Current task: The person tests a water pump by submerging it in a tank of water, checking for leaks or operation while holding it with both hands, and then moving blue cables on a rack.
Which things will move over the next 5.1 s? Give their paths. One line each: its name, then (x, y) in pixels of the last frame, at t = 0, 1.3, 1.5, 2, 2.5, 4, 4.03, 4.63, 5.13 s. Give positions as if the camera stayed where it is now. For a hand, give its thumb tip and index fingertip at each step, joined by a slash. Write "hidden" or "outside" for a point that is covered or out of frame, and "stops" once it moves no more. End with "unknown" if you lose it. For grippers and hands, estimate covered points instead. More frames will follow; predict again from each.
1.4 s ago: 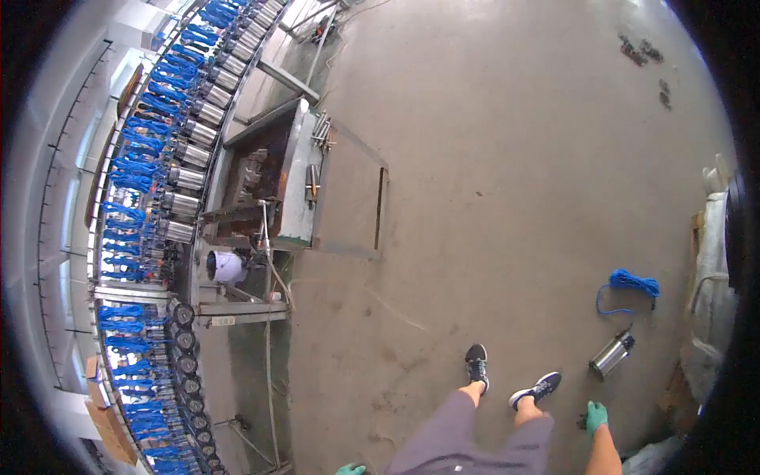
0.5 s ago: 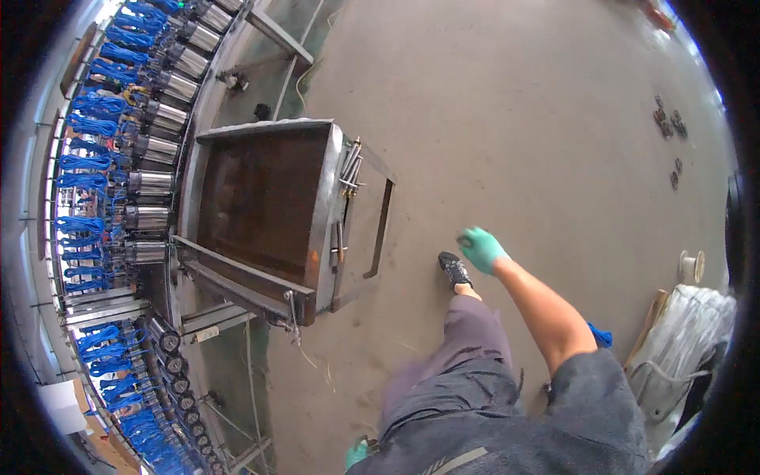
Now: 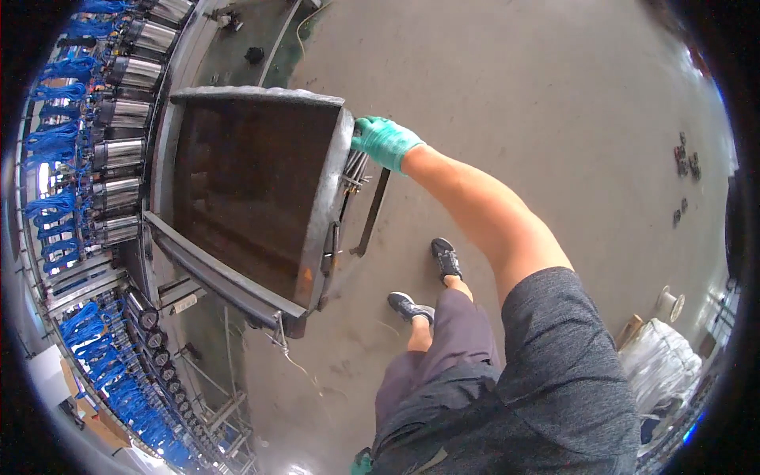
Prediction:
bunch of metal tube fittings: (357, 158) (426, 188) (398, 327) (315, 464) outside (143, 349) (142, 348) (135, 340) (135, 336)
left hand: (370, 440)/(373, 438) (365, 442)/(369, 438) (339, 423)/(340, 410) (316, 467)/(322, 450) outside/(307, 470) (144, 341)/(152, 340) (143, 340)/(150, 339) (138, 334)/(145, 332) (142, 335)/(146, 329)
right hand: (369, 146)/(355, 143) (446, 200)/(450, 202) (420, 337)/(418, 330) (332, 468)/(336, 462) outside/(323, 474) (159, 363)/(157, 346) (158, 362)/(156, 345) (148, 352)/(149, 336) (148, 343)/(153, 337)

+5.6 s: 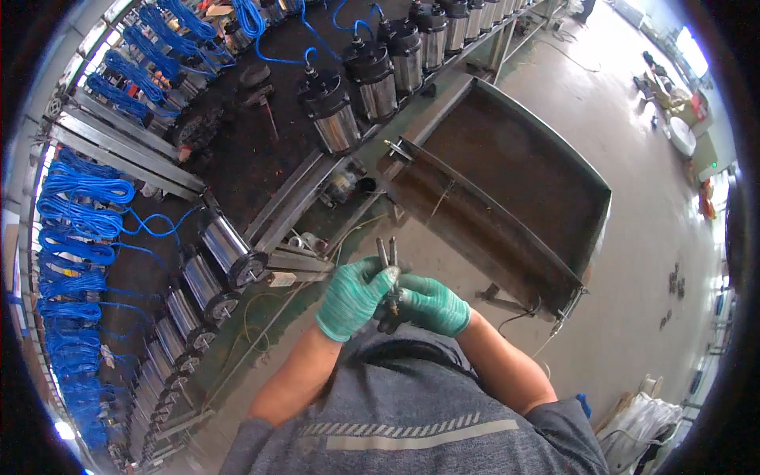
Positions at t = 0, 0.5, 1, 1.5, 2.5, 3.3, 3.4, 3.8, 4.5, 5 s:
bunch of metal tube fittings: (388, 268) (354, 208) hidden hidden hidden hidden hidden hidden hidden hidden
left hand: (395, 271)/(403, 267) (361, 213)/(359, 222) (390, 191)/(390, 190) (414, 187)/(415, 186) (422, 187)/(425, 185) (432, 211)/(437, 209) (431, 201)/(436, 198) (417, 194)/(422, 191) (419, 187)/(423, 185) (420, 187)/(424, 184)
right hand: (404, 290)/(382, 289) (448, 275)/(448, 257) (517, 358)/(516, 352) (503, 349)/(503, 348) (502, 335)/(502, 332) (503, 315)/(501, 312) (502, 320)/(500, 317) (499, 316)/(499, 313) (496, 327)/(497, 325) (491, 321)/(491, 319)

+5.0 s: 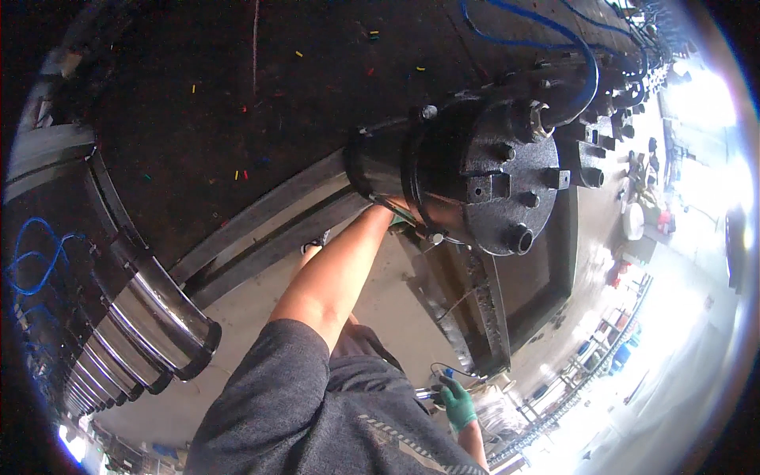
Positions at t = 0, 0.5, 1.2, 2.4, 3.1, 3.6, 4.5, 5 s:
steel water pump with black cap: (451, 172) (451, 172) (451, 172) (451, 172) (474, 211) (524, 453) (480, 309) (464, 292)
left hand: (419, 198)/(425, 195) (411, 221)/(416, 211) (410, 231)/(416, 221) (399, 210)/(398, 211) (549, 62)/(464, 114) outside/(474, 465) (520, 307)/(503, 319) unknown
right hand: (443, 388)/(440, 379) (444, 390)/(441, 381) (453, 380)/(450, 371) (443, 385)/(441, 377) (427, 358)/(424, 348) (437, 329)/(433, 309) (486, 311)/(474, 309) (492, 317)/(481, 308)

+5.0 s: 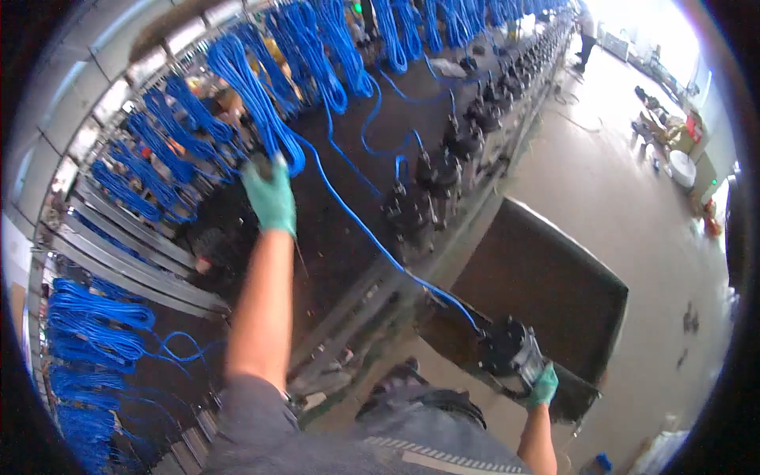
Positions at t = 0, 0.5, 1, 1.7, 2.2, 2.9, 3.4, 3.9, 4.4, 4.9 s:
steel water pump with black cap: (513, 356) (516, 356) (516, 357) (505, 359) (510, 367) (496, 361) (483, 349) (478, 344) (474, 342) (471, 339)
coiled blue power cable: (255, 104) (266, 133) (258, 193) (327, 268) stops
metal tube fitting with crossbar: hidden hidden hidden hidden hidden hidden (584, 403) (583, 402) (538, 384) (536, 371)
left hand: (281, 158)/(268, 161) (274, 124)/(271, 120) (276, 240)/(271, 215) (447, 332)/(446, 317) (461, 334)/(452, 333) (461, 340)/(457, 326) (465, 350)/(454, 320) (463, 345)/(453, 320) (462, 342)/(452, 320) (456, 339)/(448, 317)
right hand: (549, 361)/(537, 361) (555, 361)/(544, 362) (551, 361)/(540, 360) (548, 364)/(535, 370) (557, 373)/(551, 374) (546, 367)/(544, 371) (563, 424)/(575, 425) (578, 414)/(580, 412) (543, 395)/(547, 390) (540, 378)/(546, 373)

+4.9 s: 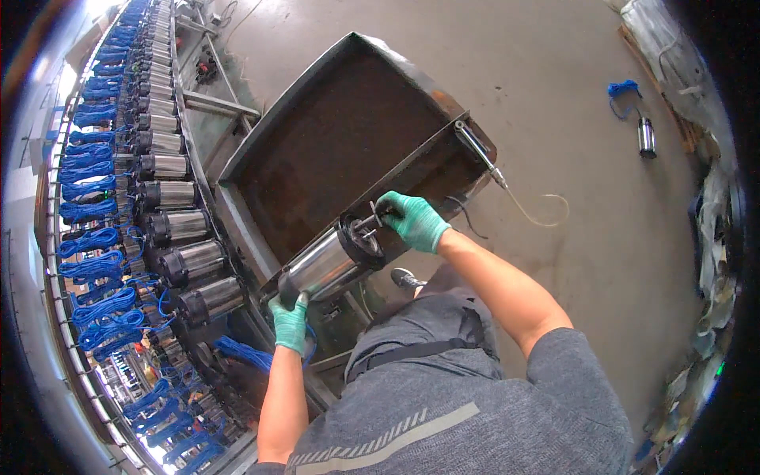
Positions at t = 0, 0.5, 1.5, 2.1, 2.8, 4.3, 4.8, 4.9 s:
right hand: (384, 217)/(379, 207) (383, 210)/(386, 204) (384, 205)/(388, 205) (382, 200)/(379, 192) (379, 230)/(376, 208) (393, 220)/(389, 211) (396, 225)/(395, 204) (426, 196)/(425, 174)

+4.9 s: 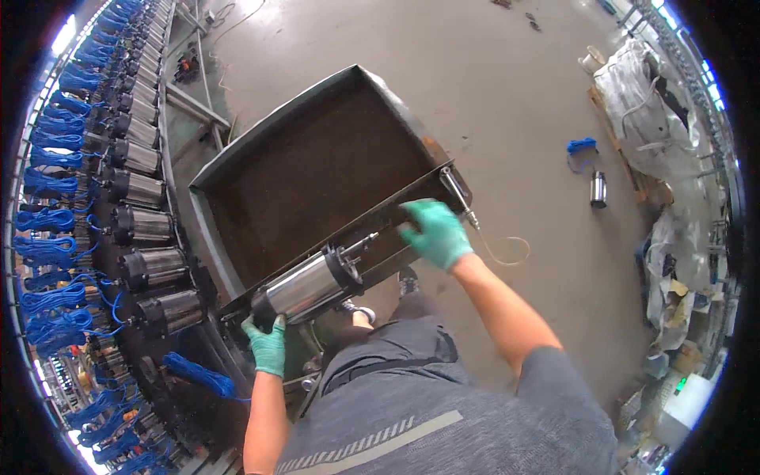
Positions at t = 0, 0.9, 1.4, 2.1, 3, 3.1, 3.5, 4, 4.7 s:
steel water pump with black cap: (306, 289) (310, 285) (310, 285) (310, 285) (314, 281) (314, 280) (318, 281) (326, 279) (326, 277)
metal air nozzle with hose: (460, 197) (442, 255) (409, 253) (408, 254) (467, 191) (470, 192) (446, 205) stops
metal tube fitting with crossbar: hidden hidden hidden hidden hidden (232, 313) (240, 310) (227, 316) (251, 317)
left hand: (282, 317)/(255, 310) (284, 311)/(262, 310) (286, 313)/(262, 314) (286, 314)/(262, 313) (287, 309)/(263, 306) (292, 305)/(265, 302) (233, 311)/(228, 308) (230, 313)/(229, 316) (250, 311)/(255, 311)
right hand: (410, 230)/(411, 211) (416, 222)/(415, 226) (386, 220)/(382, 227) (385, 218)/(382, 229) (452, 172)/(458, 172) (456, 169)/(465, 166) (348, 227)/(352, 217) (339, 238)/(346, 230) (340, 235)/(346, 230)

